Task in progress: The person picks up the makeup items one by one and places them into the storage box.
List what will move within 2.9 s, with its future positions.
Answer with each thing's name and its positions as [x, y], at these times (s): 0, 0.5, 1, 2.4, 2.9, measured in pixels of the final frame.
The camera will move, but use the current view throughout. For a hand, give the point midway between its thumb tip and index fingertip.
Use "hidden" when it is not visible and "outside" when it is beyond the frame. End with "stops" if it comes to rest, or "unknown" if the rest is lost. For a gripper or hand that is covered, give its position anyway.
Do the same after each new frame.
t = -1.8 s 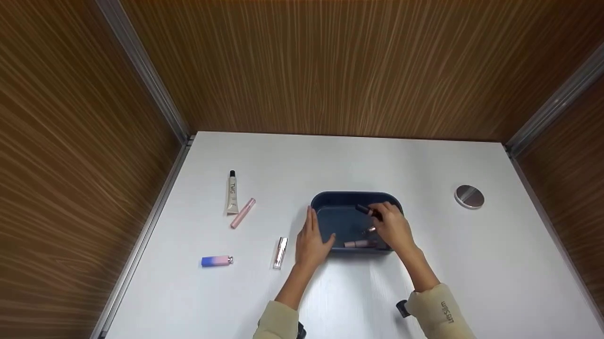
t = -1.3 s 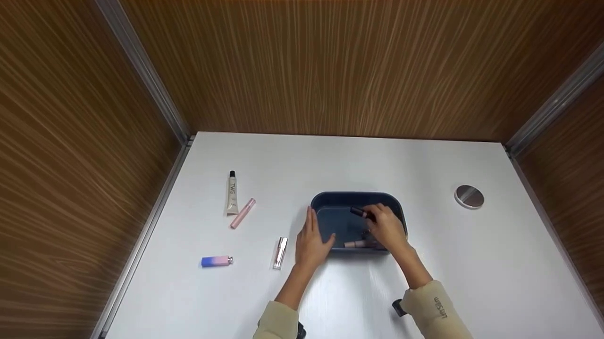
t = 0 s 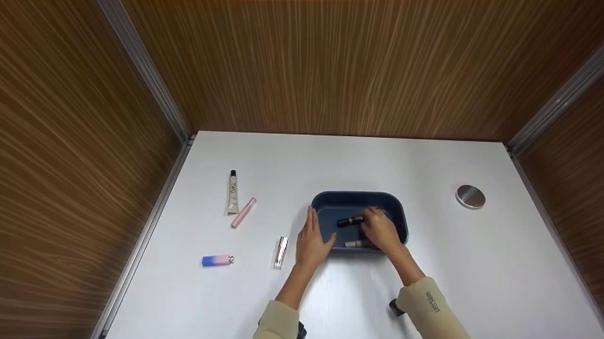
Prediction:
black lipstick tube: [350, 221] [344, 209] stops
right hand: [366, 217] [372, 217] [378, 214] [405, 204] [415, 203]

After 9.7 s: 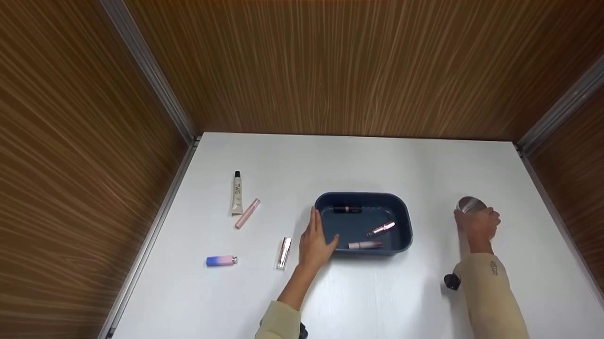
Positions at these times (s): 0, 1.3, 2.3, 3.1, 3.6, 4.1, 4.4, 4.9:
round silver compact: [472, 208] [472, 210] [463, 212] [461, 214] [457, 216] [454, 217] [450, 216] [444, 216]
right hand: [478, 209] [477, 212] [467, 213] [466, 215] [459, 218] [458, 219] [456, 218] [449, 217]

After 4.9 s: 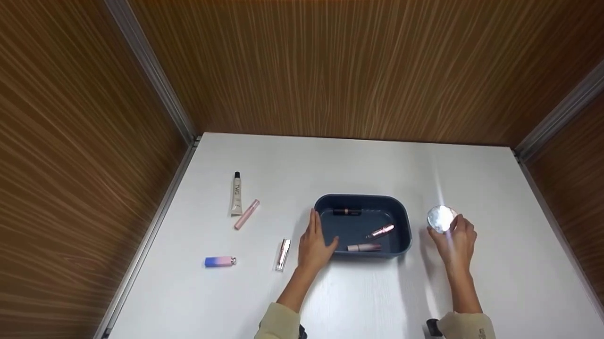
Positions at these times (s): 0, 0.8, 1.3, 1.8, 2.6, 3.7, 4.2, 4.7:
round silver compact: [443, 219] [434, 222] [429, 220] [423, 220] [415, 220] [401, 218] [388, 219] [380, 220]
right hand: [448, 221] [442, 222] [438, 221] [430, 221] [421, 220] [406, 218] [395, 219] [386, 220]

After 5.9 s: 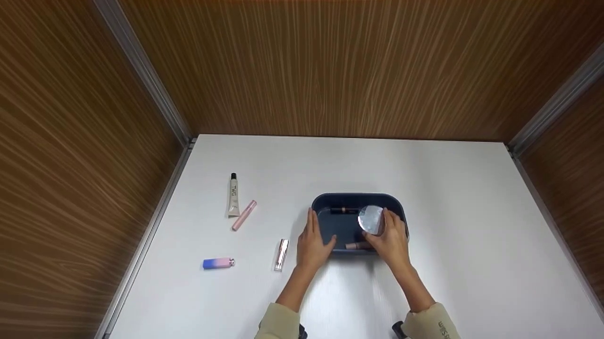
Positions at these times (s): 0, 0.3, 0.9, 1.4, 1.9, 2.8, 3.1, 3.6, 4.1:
round silver compact: [373, 220] [373, 220] [370, 220] [364, 222] [358, 223] [353, 227] stops
right hand: [379, 220] [380, 220] [377, 220] [370, 221] [365, 221] [364, 220] [370, 217] [390, 216] [393, 217]

